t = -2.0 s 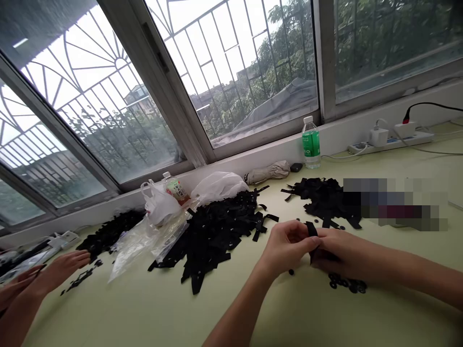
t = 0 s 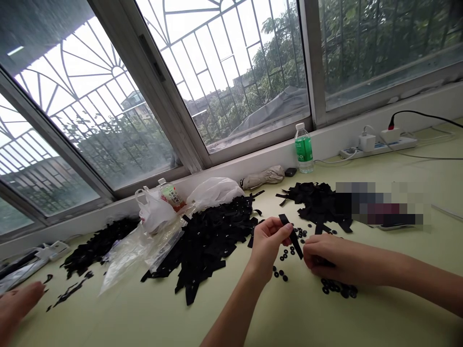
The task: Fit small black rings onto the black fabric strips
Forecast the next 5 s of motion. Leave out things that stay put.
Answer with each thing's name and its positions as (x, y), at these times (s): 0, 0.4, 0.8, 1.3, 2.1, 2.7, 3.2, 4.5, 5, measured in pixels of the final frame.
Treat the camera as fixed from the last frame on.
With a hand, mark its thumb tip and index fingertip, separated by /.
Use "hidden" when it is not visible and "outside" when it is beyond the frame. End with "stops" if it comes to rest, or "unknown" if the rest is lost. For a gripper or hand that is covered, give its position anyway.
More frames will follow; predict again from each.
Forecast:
black fabric strip: (292, 236) (302, 242) (295, 239) (283, 222) (300, 241) (299, 240) (298, 240) (305, 247) (302, 245)
left hand: (296, 225)/(290, 230) (311, 236)/(304, 239) (302, 230)/(296, 234) (293, 225)/(286, 229) (308, 239)/(299, 241) (306, 238)/(293, 239) (307, 238)/(297, 238) (314, 241)/(300, 240) (309, 240)/(296, 239)
right hand: (320, 268)/(320, 275) (313, 269)/(317, 278) (311, 269)/(316, 279) (307, 253)/(309, 264) (299, 238)/(296, 235) (299, 234)/(296, 234) (301, 235)/(295, 232) (299, 242)/(311, 243) (297, 239)/(306, 244)

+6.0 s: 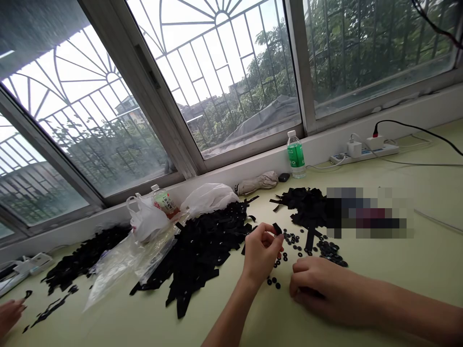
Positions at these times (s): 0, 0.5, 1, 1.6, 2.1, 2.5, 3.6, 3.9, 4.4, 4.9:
black fabric strip: (277, 229) (299, 254) (277, 248) hidden hidden hidden hidden hidden hidden hidden
left hand: (284, 236)/(277, 239) (292, 263)/(299, 263) (291, 246)/(289, 250) (249, 221)/(248, 222) (228, 227)/(231, 227) (227, 229)/(231, 226) (240, 230)/(244, 227) (239, 229)/(243, 228) (244, 228)/(249, 228) (247, 228)/(252, 228)
right hand: (302, 293)/(300, 307) (304, 294)/(301, 308) (301, 282)/(300, 297) (300, 273)/(300, 287) (300, 277)/(299, 291) (299, 277)/(299, 291) (302, 286)/(305, 298) (302, 285)/(306, 298) (301, 274)/(307, 289) (301, 268)/(308, 282)

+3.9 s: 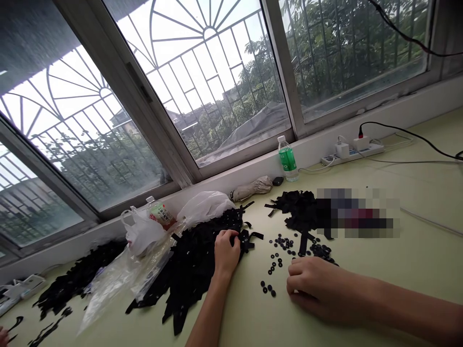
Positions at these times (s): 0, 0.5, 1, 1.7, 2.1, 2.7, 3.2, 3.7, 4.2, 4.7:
left hand: (235, 238)/(239, 236) (239, 236)/(244, 235) (242, 236)/(248, 236) (252, 244)/(257, 244) (254, 245)/(259, 245) (256, 246)/(260, 245) (256, 245)/(260, 245) (255, 245)/(259, 245) (255, 244)/(259, 245) (252, 243)/(257, 244)
right hand: (296, 291)/(301, 305) (295, 281)/(302, 295) (295, 274)/(303, 288) (296, 271)/(301, 284) (296, 271)/(300, 282) (295, 274)/(296, 282) (296, 274)/(295, 282) (292, 275)/(291, 283) (292, 276)/(290, 284) (294, 281)/(299, 284)

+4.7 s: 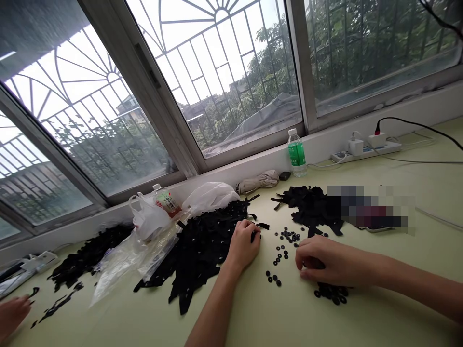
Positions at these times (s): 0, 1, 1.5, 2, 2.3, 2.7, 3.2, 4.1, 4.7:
black fabric strip: (312, 232) (304, 235) (299, 229) (295, 231) (295, 232) (294, 237) (293, 240) (292, 241) (293, 246)
left hand: (257, 233)/(263, 235) (269, 236)/(275, 239) (282, 250)/(287, 252) (284, 256)/(289, 258) (284, 254)/(290, 258) (283, 255)/(289, 258) stops
right hand: (301, 272)/(305, 275) (312, 228)/(306, 233) (309, 220)/(305, 227) (305, 226)/(305, 232) (302, 230)/(306, 235) (302, 234)/(305, 241) (303, 236)/(304, 244) (299, 235)/(298, 242) (302, 243)/(303, 252)

